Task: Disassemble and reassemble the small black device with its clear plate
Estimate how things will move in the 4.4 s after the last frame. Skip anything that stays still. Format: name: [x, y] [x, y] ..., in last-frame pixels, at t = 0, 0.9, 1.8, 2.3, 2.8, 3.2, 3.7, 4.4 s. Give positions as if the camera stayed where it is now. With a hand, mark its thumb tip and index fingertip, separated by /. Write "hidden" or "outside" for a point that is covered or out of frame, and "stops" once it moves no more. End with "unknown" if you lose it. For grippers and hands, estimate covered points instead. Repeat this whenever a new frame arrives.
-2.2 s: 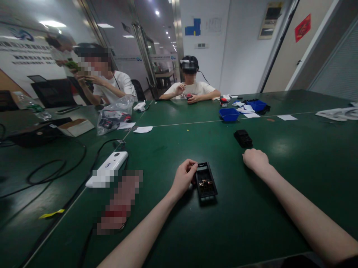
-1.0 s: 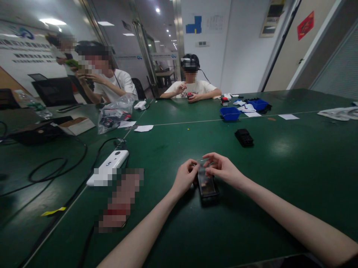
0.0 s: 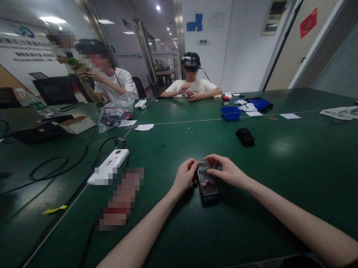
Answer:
black device with copper parts: [208, 183] [206, 177] [249, 154] [263, 152] [269, 155] stops
black device with yellow parts: [245, 136] [245, 136] [245, 136] [245, 136] [242, 134] [242, 134] [212, 154] [204, 180]
left hand: [200, 163]/[200, 167] [200, 163]/[197, 162] [200, 162]/[199, 162] [201, 163]/[200, 164] [201, 164]/[200, 164] [201, 163]/[201, 164] [197, 160]/[195, 156] [198, 162]/[197, 164]
right hand: [207, 171]/[203, 162] [205, 169]/[203, 166] [252, 160]/[245, 150] [259, 156]/[254, 148] [240, 136]/[249, 128] [242, 138]/[248, 129] [215, 153]/[209, 150] [226, 150]/[226, 142]

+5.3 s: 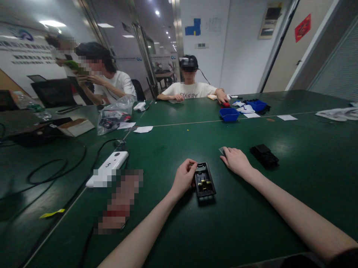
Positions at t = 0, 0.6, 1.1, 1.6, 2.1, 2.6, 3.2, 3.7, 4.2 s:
black device with yellow parts: [204, 182] [204, 182] [205, 185] [205, 185] [205, 185] [205, 185] [205, 183] [203, 169] [232, 140]
clear rectangular plate: [223, 151] [217, 168] [203, 175] [204, 176] [204, 177] [205, 178] [205, 179] [205, 167] hidden
left hand: [198, 164]/[198, 167] [199, 165]/[198, 168] [200, 165]/[198, 168] [200, 164]/[198, 168] [200, 164]/[198, 168] [200, 164]/[198, 168] [199, 165]/[197, 166] [196, 161]/[193, 159] [195, 161]/[194, 160]
right hand: [221, 156]/[224, 152] [216, 161]/[209, 154] [204, 172]/[200, 159] [204, 174]/[200, 160] [203, 175]/[200, 162] [205, 174]/[200, 163] [203, 173]/[200, 162] [202, 170]/[199, 153] [236, 145]/[233, 141]

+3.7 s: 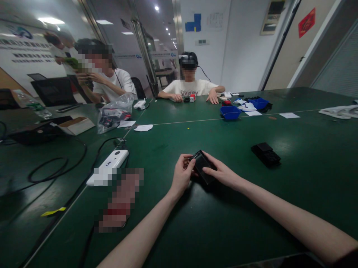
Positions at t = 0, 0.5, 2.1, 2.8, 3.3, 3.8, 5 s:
black device with copper parts: [266, 154] [266, 154] hidden [204, 178] [207, 182] stops
black device with yellow parts: [204, 167] [233, 138] [242, 136] stops
clear rectangular plate: hidden hidden hidden [264, 156] [264, 156] [267, 158] [222, 161]
left hand: [197, 159]/[194, 158] [196, 160]/[195, 159] [197, 161]/[198, 163] [198, 163]/[199, 162] [200, 164]/[199, 167] stops
right hand: [203, 169]/[199, 151] [237, 143]/[234, 140] unknown

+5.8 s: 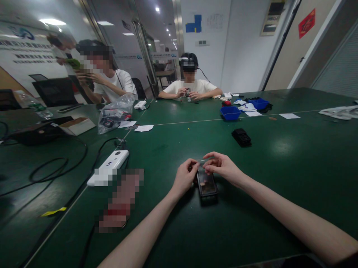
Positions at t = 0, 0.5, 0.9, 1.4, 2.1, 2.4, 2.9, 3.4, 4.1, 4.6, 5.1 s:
black device with copper parts: [208, 184] [207, 184] [207, 184] [205, 177] [247, 150] [261, 150] [267, 155] stops
black device with yellow parts: [242, 137] [242, 137] [242, 137] [242, 137] [242, 137] [242, 137] [239, 136] [237, 132] [199, 174] [204, 180] [204, 180]
clear rectangular plate: hidden hidden hidden hidden hidden hidden hidden hidden [245, 139] [245, 139] [237, 142]
left hand: [200, 164]/[200, 168] [200, 163]/[200, 167] [199, 163]/[199, 167] [199, 162]/[195, 164] [198, 162]/[198, 164] [198, 162]/[199, 165] [201, 166]/[200, 169] [201, 166]/[202, 170] [190, 160]/[191, 156] [197, 164]/[199, 163] [198, 165]/[200, 165]
right hand: [205, 169]/[203, 159] [206, 169]/[201, 162] [207, 171]/[201, 164] [203, 169]/[199, 162] [247, 158]/[240, 146] [259, 154]/[252, 145] [239, 141]/[245, 129] [237, 138]/[237, 132] [203, 171]/[199, 177] [227, 149]/[232, 139] [228, 150]/[236, 143]

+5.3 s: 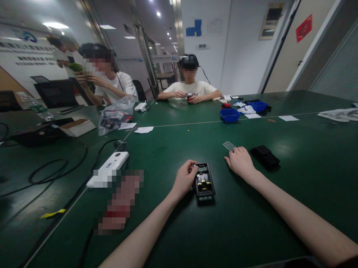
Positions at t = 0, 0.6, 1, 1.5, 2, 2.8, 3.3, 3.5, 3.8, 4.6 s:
clear rectangular plate: [230, 147] [217, 157] [220, 163] [205, 175] [205, 178] [205, 176] [204, 178] [204, 179] [204, 178] [202, 174]
right hand: [224, 156]/[230, 156] [219, 161]/[217, 155] [219, 160]/[212, 150] [205, 168]/[202, 158] [204, 172]/[200, 161] [205, 170]/[201, 160] [205, 171]/[200, 162] [206, 171]/[200, 163] [205, 170]/[201, 161] [203, 167]/[201, 162]

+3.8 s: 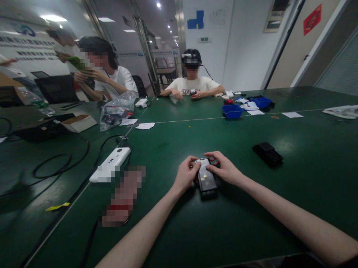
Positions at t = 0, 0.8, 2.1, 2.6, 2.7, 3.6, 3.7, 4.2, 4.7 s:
black device with yellow parts: [207, 179] [205, 174] [208, 181] [211, 181] [211, 181] [207, 173] [206, 170] [233, 135] [242, 134]
right hand: [207, 166]/[203, 157] [205, 163]/[203, 158] [209, 167]/[208, 157] [209, 165]/[205, 159] [209, 166]/[204, 160] [206, 165]/[201, 160] [205, 167]/[200, 156] [232, 140]/[233, 129] [242, 140]/[238, 139]

